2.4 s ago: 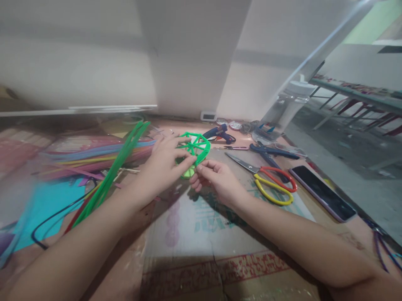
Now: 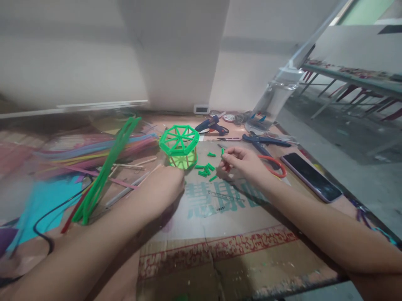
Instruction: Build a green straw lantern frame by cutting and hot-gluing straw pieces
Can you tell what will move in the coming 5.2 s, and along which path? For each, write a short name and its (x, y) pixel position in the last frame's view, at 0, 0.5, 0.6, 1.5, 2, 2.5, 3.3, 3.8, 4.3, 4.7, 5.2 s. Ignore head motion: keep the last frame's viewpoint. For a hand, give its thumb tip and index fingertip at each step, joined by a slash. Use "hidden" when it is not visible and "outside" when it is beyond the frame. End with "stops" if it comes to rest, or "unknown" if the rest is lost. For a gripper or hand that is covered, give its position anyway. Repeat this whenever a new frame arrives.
blue hot glue gun: (209, 125) (209, 125) (209, 125) (209, 125) (209, 125) (209, 125) (209, 125) (209, 125) (209, 125) (209, 124) (230, 128)
short green straw piece: (222, 153) (222, 149) (222, 149) (222, 151) (220, 157) (219, 159) (218, 184) (218, 196) stops
short green straw piece: (213, 178) (215, 189) (215, 191) (219, 215) (215, 154) (215, 154) (209, 185) (203, 182) (197, 179) stops
left hand: (182, 179)/(182, 186) (214, 181)/(213, 185) (212, 177)/(213, 181) (216, 211)/(220, 220) (217, 161)/(213, 164) (225, 162)/(216, 164) (207, 179)/(205, 189) (179, 148)/(180, 150) (184, 150)/(182, 156) (183, 157)/(181, 157) (187, 160)/(182, 157)
right hand: (217, 156)/(223, 158) (219, 152)/(224, 155) (220, 153)/(224, 156) (219, 155)/(223, 158) (218, 161)/(221, 165) (216, 164)/(219, 168) (217, 176)/(219, 176) (208, 172)/(210, 176) (223, 134)/(225, 129) (212, 133)/(214, 130) (220, 144)/(222, 145)

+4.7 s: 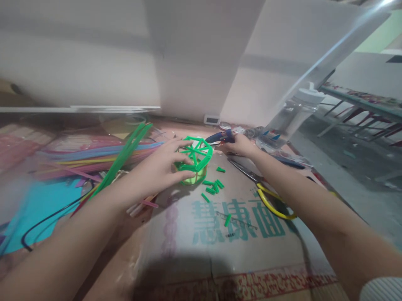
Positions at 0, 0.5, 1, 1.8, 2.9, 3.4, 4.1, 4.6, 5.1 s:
blue hot glue gun: (220, 137) (253, 151) (245, 167) (246, 168) (243, 169) stops
left hand: (195, 174)/(191, 172) (198, 176)/(193, 172) (198, 171)/(196, 158) (191, 166)/(197, 150) (190, 168)/(198, 151) (190, 166)/(196, 150) stops
right hand: (222, 146)/(224, 142) (236, 164)/(237, 164) (232, 176)/(240, 180) (231, 176)/(241, 177) (229, 178)/(241, 179) (228, 178)/(238, 178) (228, 174)/(240, 179) (227, 176)/(238, 179) (226, 176)/(237, 178)

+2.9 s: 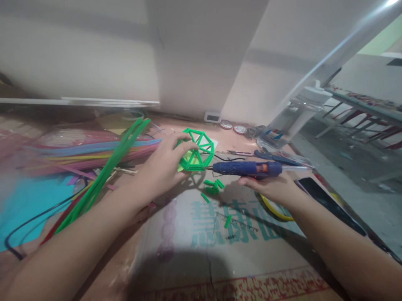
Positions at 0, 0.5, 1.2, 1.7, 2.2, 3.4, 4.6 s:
blue hot glue gun: (247, 169) (246, 170) (247, 168) (246, 169) (245, 169) (246, 169) (218, 134)
right hand: (231, 178)/(243, 180) (229, 178)/(240, 178) (229, 173)/(242, 179) (228, 176)/(240, 180) (228, 176)/(238, 178) (228, 175)/(238, 177) (215, 141)/(219, 140)

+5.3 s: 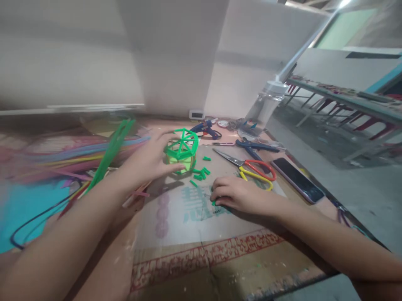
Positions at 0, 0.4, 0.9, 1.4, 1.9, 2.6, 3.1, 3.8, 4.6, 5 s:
short green straw piece: (214, 202) (202, 156) (193, 158) (191, 156) (191, 155) (192, 155) (192, 156) (192, 156) hidden hidden
left hand: (184, 165)/(181, 141) (187, 157)/(185, 154) (188, 157)/(189, 155) (188, 158)/(189, 154) (189, 158)/(191, 154) (186, 150)/(186, 154) (189, 148)/(187, 156) (188, 148)/(187, 155) (184, 148)/(183, 154) (182, 150)/(182, 156)
right hand: (215, 202)/(211, 205) (204, 159)/(205, 158) (198, 161)/(194, 159) (196, 159)/(191, 157) (195, 160)/(191, 156) (191, 155)/(198, 167) (188, 158)/(193, 167) (189, 157)/(194, 167) (195, 157)/(196, 165) (195, 160)/(196, 166)

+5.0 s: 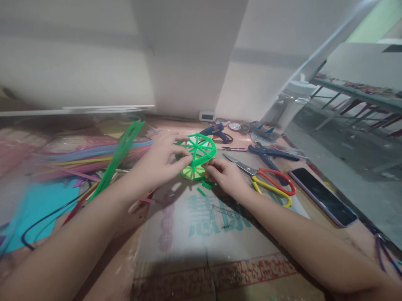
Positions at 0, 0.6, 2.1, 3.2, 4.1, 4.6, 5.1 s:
left hand: (191, 157)/(191, 162) (189, 161)/(189, 157) (190, 160)/(192, 159) (193, 162)/(193, 164) (187, 158)/(188, 162) (188, 162)/(187, 169) (188, 164)/(187, 169)
right hand: (204, 167)/(204, 173) (194, 171)/(199, 182) (191, 173)/(193, 178) (193, 173)/(194, 179) (204, 165)/(200, 169) (203, 169)/(204, 179) (204, 170)/(205, 178)

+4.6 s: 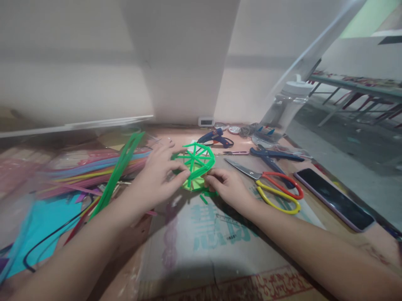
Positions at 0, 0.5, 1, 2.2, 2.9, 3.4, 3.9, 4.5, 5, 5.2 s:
blue hot glue gun: (211, 136) (211, 136) (211, 136) (211, 136) (211, 136) (211, 136) (212, 136) (238, 128) (259, 144) (246, 174)
short green straw piece: (203, 199) (203, 199) (203, 199) (203, 199) (203, 209) (201, 202) stops
left hand: (188, 172)/(188, 178) (188, 174)/(188, 178) (186, 167)/(189, 171) (179, 166)/(179, 160) (179, 162)/(185, 159) (182, 162)/(190, 162) (182, 166)/(190, 166) (184, 166)/(185, 163) (165, 165)/(177, 163) (184, 170)/(190, 162)
right hand: (205, 177)/(206, 187) (205, 177)/(207, 186) (213, 174)/(214, 177) (219, 176)/(218, 180) (204, 201)/(206, 198) (230, 151)/(233, 152) (214, 145)/(214, 140) (227, 138)/(227, 136) (244, 154)/(243, 159) (235, 181)/(235, 184)

